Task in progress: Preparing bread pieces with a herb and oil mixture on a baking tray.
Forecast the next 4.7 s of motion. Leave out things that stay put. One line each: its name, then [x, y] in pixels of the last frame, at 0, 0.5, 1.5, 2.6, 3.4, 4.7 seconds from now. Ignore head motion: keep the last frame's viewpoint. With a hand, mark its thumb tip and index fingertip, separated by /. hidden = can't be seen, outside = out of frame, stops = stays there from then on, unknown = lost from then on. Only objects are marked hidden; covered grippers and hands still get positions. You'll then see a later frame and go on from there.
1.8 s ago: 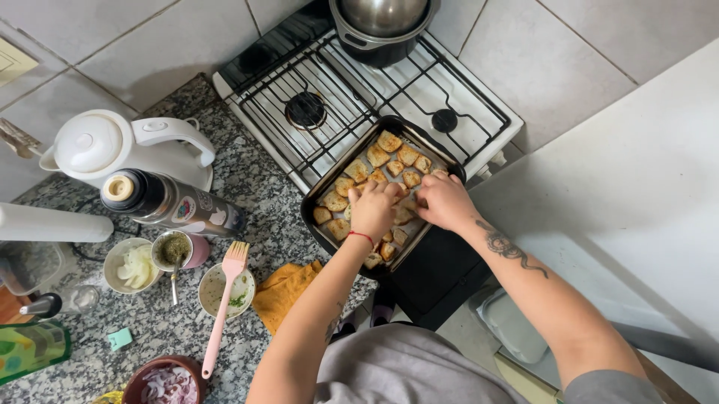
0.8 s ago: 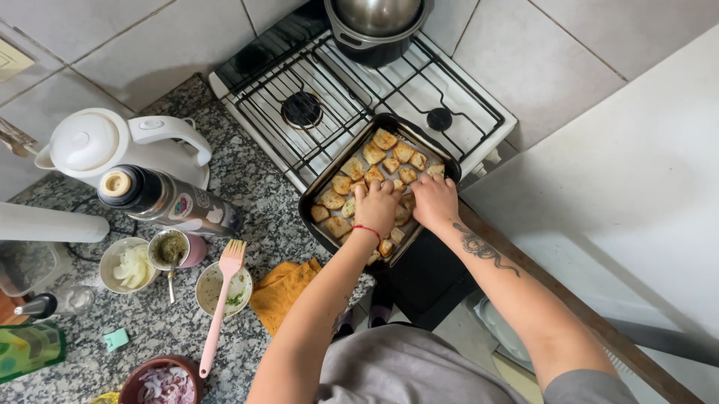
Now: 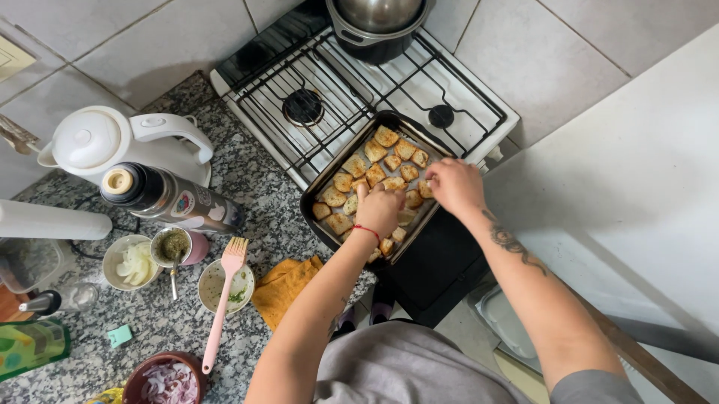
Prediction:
left hand: [395, 212]/[399, 207] [387, 208]/[391, 209] [358, 213]/[359, 210] [365, 230]/[364, 227] [363, 231]/[365, 229] [362, 242]/[363, 240]
right hand: [433, 186]/[429, 182] [445, 163]/[436, 161] [437, 170]/[424, 172] [401, 228]/[388, 220] [388, 235]/[390, 229] [391, 236]/[393, 229]

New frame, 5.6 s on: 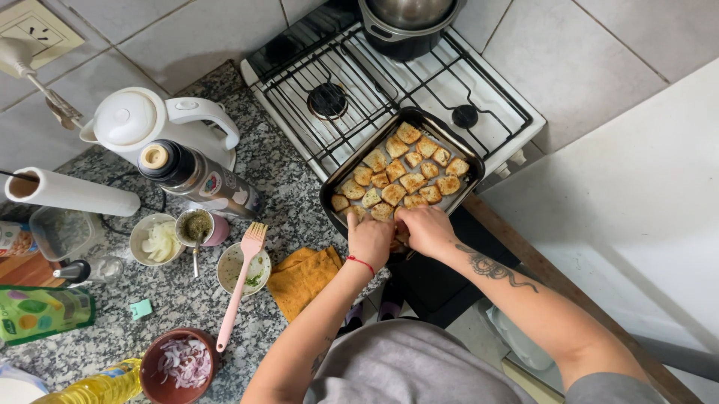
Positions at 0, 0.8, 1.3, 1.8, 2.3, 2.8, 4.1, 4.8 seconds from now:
black baking tray of bread: [402, 185] [402, 185] [402, 185] [402, 185] [402, 185] [402, 185] [435, 253] [516, 393]
orange cloth: [302, 278] [302, 278] [302, 278] [305, 278] [301, 292] [380, 301] [439, 323] outside
small browned bread piece: hidden hidden hidden [380, 194] [303, 236] [300, 225] stops
left hand: [381, 236]/[384, 238] [386, 238]/[392, 228] [375, 231]/[378, 226] [335, 287]/[328, 273] [331, 315]/[322, 300] [374, 316]/[370, 305] [330, 369]/[328, 352] outside
right hand: [411, 232]/[404, 227] [416, 228]/[416, 224] [400, 242]/[412, 233] [376, 204]/[386, 196] [292, 244]/[294, 229] [398, 335]/[391, 329] [445, 321]/[436, 318] outside

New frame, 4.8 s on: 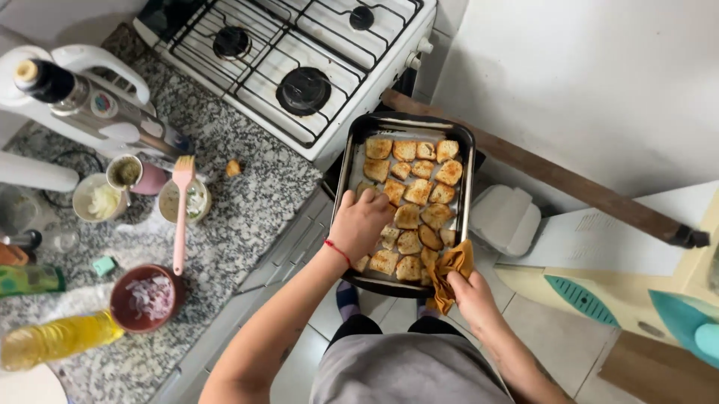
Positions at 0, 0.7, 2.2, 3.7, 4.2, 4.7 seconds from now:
black baking tray of bread: [407, 204] [442, 212] [448, 241] [369, 128] hidden hidden
orange cloth: [449, 273] [489, 256] [489, 284] [364, 158] [383, 207] hidden
black oven door: [331, 137] [331, 137] [331, 137] [331, 137] [331, 137] [381, 165]
left hand: [376, 233]/[390, 223] [424, 250]/[429, 245] [422, 256]/[431, 242] unknown
right hand: [451, 273]/[446, 277] [491, 256]/[492, 270] [491, 286]/[489, 298] [363, 156]/[361, 157] [393, 203]/[388, 204] [406, 204]/[395, 203]

